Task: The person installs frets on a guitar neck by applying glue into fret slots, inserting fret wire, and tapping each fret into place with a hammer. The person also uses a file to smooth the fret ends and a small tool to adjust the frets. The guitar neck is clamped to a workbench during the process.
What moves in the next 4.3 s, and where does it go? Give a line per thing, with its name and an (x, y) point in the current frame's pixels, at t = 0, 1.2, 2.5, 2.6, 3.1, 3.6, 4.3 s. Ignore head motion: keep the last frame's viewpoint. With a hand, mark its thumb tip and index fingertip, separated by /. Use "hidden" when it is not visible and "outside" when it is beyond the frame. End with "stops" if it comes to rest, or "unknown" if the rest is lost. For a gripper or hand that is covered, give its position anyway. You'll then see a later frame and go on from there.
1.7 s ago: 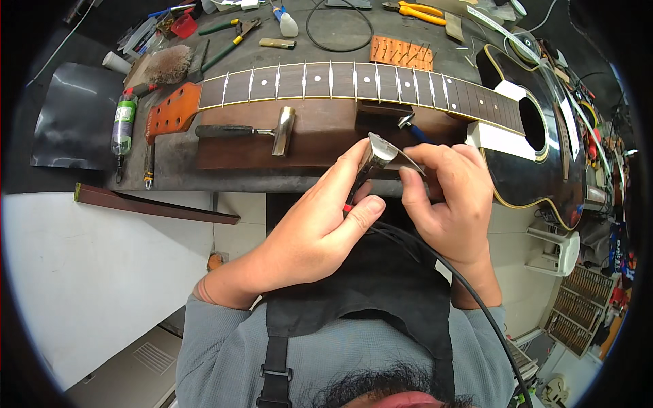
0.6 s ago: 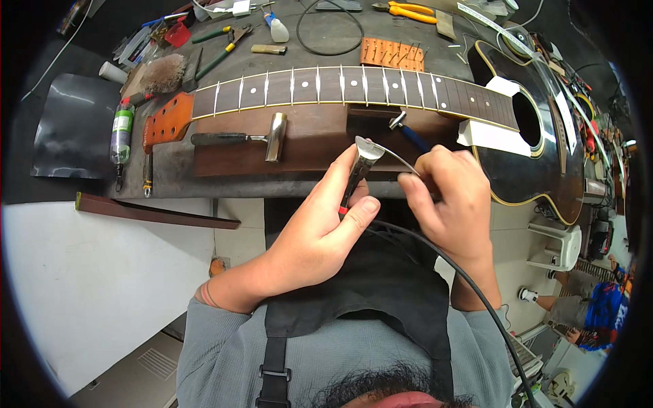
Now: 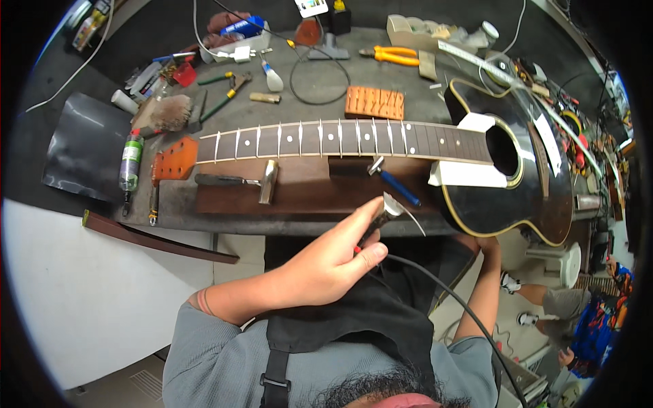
fret nippers with black and red handles: (377, 221) (340, 230) (149, 181) (148, 182) (141, 210) stops
piece of fret wire: (412, 217) (359, 234) (322, 182) (330, 187) (316, 212) (378, 248) (410, 233)
left hand: (384, 250)/(380, 202) (331, 265)/(331, 201) (149, 186)/(138, 170) (145, 186)/(136, 173) (309, 228)/(320, 221) (377, 229)/(381, 233) (409, 212)/(414, 223)
right hand: (472, 206)/(479, 195) (364, 242)/(357, 235) (317, 194)/(324, 194) (324, 200)/(329, 201) (320, 235)/(325, 232) (366, 268)/(384, 208) (399, 257)/(420, 197)

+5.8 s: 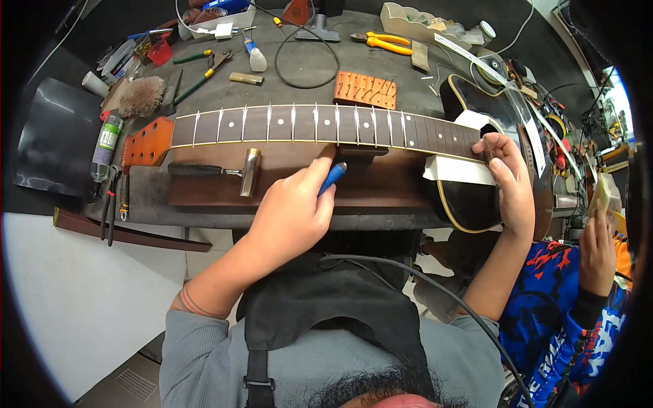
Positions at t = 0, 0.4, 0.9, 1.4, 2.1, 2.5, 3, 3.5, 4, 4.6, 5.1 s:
piece of fret wire: (485, 149) (487, 153) (434, 137) (434, 140) (433, 144) (431, 144) (430, 144) (430, 144) (432, 144) (424, 142) (418, 135)
small blue-handled hammer: (332, 177) (336, 175) (324, 181) (322, 187) (316, 187) (315, 191) (316, 194) (316, 194) (318, 192) (296, 217) (264, 163)
left hand: (329, 188)/(328, 164) (335, 185)/(335, 168) (326, 191)/(330, 177) (322, 199)/(331, 179) (320, 202)/(329, 180) (316, 205)/(326, 184) (313, 208)/(326, 185) (313, 206)/(324, 184) (316, 206)/(326, 182) (308, 240)/(307, 214) (231, 170)/(227, 162)
right hand: (492, 161)/(484, 139) (491, 161)/(485, 139) (441, 165)/(438, 116) (435, 168)/(430, 117) (434, 170)/(430, 120) (431, 171)/(428, 122) (429, 172)/(427, 122) (429, 173)/(425, 122) (429, 174)/(427, 123) (429, 167)/(427, 118) (427, 159)/(423, 116)

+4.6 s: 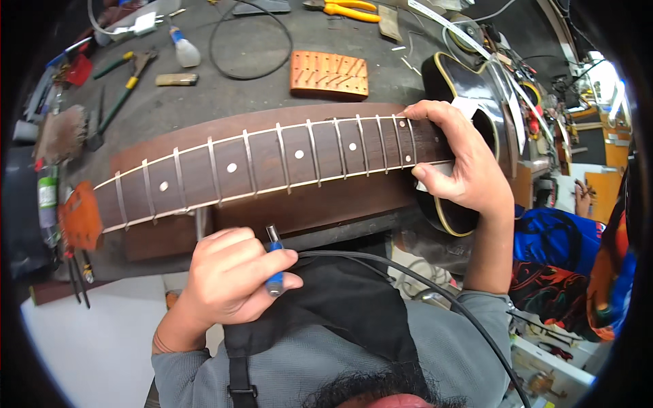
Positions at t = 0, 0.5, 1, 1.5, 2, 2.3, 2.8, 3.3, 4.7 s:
piece of fret wire: (413, 142) (406, 136) stops
small blue-handled hammer: (276, 267) (224, 245) (378, 117) (392, 144) (387, 144) (391, 143) (388, 142) (390, 144) (390, 148)
left hand: (293, 280)/(287, 257) (186, 269)/(175, 251) (368, 150)/(353, 152) (353, 151)/(377, 128) (346, 158)/(371, 128) (347, 163)/(367, 133) (344, 161)/(358, 136) (339, 157)/(358, 137) (336, 165)/(371, 135)

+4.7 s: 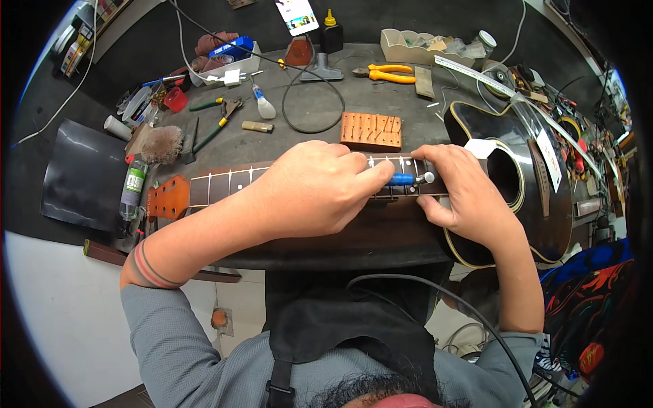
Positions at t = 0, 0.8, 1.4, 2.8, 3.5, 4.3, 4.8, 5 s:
small blue-handled hammer: (399, 180) (395, 178) (398, 186) (399, 172) (395, 153) (392, 140) (391, 137) (397, 147)
left hand: (359, 193)/(381, 169) (353, 188)/(386, 167) (353, 190)/(384, 171) (364, 184)/(387, 165) (364, 170)/(377, 142) (371, 166)/(375, 140) (367, 164)/(378, 140) (370, 163)/(380, 141)
right hand: (428, 200)/(423, 156) (409, 167)/(417, 157) (408, 169)/(417, 159) (423, 196)/(420, 152) stops

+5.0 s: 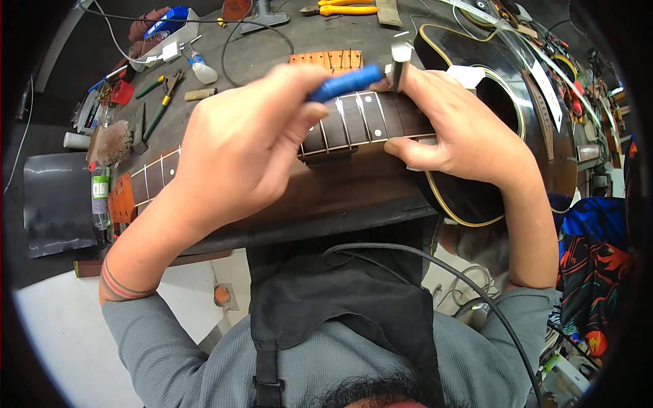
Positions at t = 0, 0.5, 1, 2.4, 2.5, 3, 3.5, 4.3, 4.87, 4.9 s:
small blue-handled hammer: (347, 83) (358, 96) (363, 100) (364, 126) (360, 129) (360, 110) (354, 96) (330, 67) (412, 248) (444, 232)
left hand: (313, 110)/(322, 78) (312, 122)/(337, 81) (316, 123)/(340, 84) (312, 143)/(341, 116) (305, 143)/(335, 119) (313, 128)/(327, 102) (324, 114)/(335, 85) (312, 98)/(301, 90) (342, 290)/(348, 243) (330, 286)/(330, 238)
right hand: (398, 142)/(386, 83) (398, 142)/(389, 84) (401, 142)/(386, 84) (412, 135)/(386, 83) (407, 140)/(385, 84) (395, 145)/(386, 83) (394, 148)/(387, 62) (410, 152)/(412, 46) (485, 241)/(427, 221) (507, 219)/(440, 200)

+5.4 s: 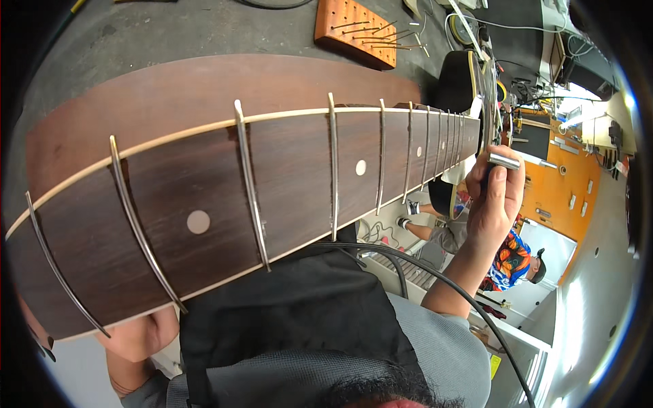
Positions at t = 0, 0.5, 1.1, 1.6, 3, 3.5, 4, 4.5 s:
small blue-handled hammer: (492, 173) (469, 162) (472, 178) (467, 184) (469, 174) (471, 165) (474, 156) (476, 146)
black-handled metal hammer: (140, 247) (154, 271) (529, 189) (515, 193) (529, 193) (534, 200) (545, 205) (534, 149)
left hand: (139, 288)/(142, 266) (144, 271)/(139, 252) (515, 178)/(529, 174) (494, 164)/(498, 155) (498, 177)/(510, 159) (497, 174)/(509, 159) (498, 166)/(510, 152) (500, 133)/(512, 125)
right hand: (500, 164)/(492, 146) (470, 164)/(468, 150) (447, 160)/(453, 149) (436, 168)/(442, 158) (440, 161)/(443, 152) (442, 165)/(442, 156) (445, 164)/(446, 155) (449, 132)/(455, 120)

